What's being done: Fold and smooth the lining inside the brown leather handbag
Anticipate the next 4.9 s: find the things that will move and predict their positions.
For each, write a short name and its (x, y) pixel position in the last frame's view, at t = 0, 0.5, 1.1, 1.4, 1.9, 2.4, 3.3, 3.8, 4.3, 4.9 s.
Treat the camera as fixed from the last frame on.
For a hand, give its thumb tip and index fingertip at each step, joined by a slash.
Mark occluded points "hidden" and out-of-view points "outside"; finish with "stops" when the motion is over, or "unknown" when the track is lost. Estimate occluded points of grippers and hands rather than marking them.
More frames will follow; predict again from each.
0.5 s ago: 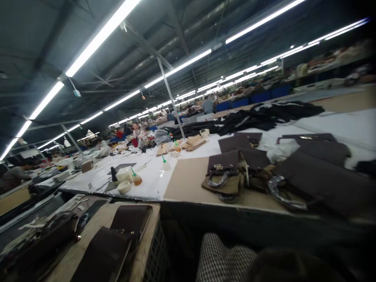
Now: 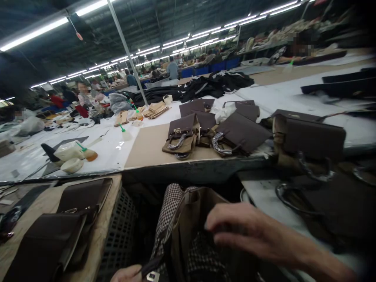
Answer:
brown leather handbag with olive lining: hidden (180, 234) (169, 232) (173, 234) (179, 234) (176, 228) (177, 225) stops
right hand: (216, 243)/(208, 238) (173, 210)/(176, 211) (178, 216)/(178, 217) (182, 218)/(180, 220) (171, 215)/(175, 217) (167, 207)/(168, 210) (164, 203)/(167, 205) (166, 203)/(169, 206) (162, 204)/(164, 205) (160, 204)/(162, 206)

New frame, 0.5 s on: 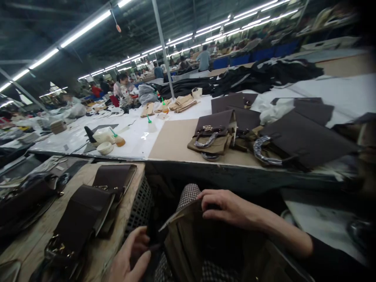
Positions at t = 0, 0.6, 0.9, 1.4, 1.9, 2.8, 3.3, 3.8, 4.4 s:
brown leather handbag with olive lining: (211, 244) (198, 238) (202, 241) (209, 243) (205, 236) (206, 232) (207, 233) (209, 234) (206, 233)
right hand: (204, 216)/(207, 217) (209, 224)/(210, 225) (213, 227)/(211, 229) (199, 219)/(204, 223) (194, 209)/(195, 212) (190, 204)/(193, 207) (193, 205)/(196, 208) (189, 204)/(190, 205) (186, 203)/(188, 206)

